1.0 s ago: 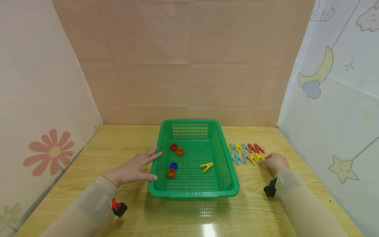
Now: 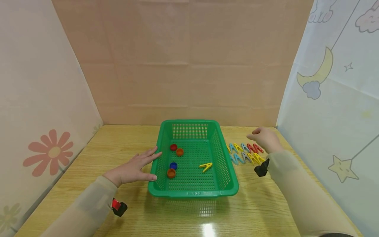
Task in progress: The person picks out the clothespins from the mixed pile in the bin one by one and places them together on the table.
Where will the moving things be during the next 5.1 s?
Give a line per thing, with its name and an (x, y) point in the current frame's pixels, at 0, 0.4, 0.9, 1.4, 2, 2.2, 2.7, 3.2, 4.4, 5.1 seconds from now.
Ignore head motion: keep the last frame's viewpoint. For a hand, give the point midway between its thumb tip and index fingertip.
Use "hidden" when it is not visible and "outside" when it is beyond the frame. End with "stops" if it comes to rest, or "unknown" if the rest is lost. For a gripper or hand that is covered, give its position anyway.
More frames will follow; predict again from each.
yellow clothespin: (206, 167) (206, 167) (206, 167) (206, 167) (206, 167) (204, 169) (201, 168) (197, 167) (196, 168) (190, 161)
right hand: (254, 136) (229, 124) (192, 144) (195, 158) (203, 169) (205, 169) (199, 165) (197, 168) (206, 171) (198, 164)

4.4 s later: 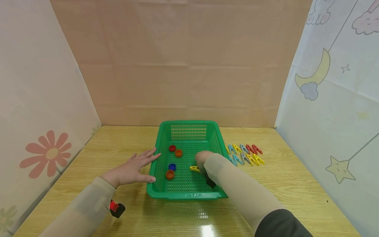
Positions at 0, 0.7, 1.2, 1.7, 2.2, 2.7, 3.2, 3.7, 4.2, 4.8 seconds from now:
yellow clothespin: (195, 169) (189, 161) (184, 159) (181, 152) (184, 143) (195, 133) (213, 127) (230, 126) (248, 132) (262, 146)
right hand: (205, 172) (197, 164) (191, 162) (186, 155) (190, 146) (200, 136) (219, 130) (236, 130) (254, 136) (268, 151)

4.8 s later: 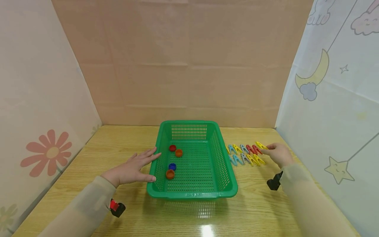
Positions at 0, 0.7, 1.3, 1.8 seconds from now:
yellow clothespin: (262, 146) (264, 155) (264, 157) hidden
right hand: (268, 151) (273, 161) (273, 162) unknown

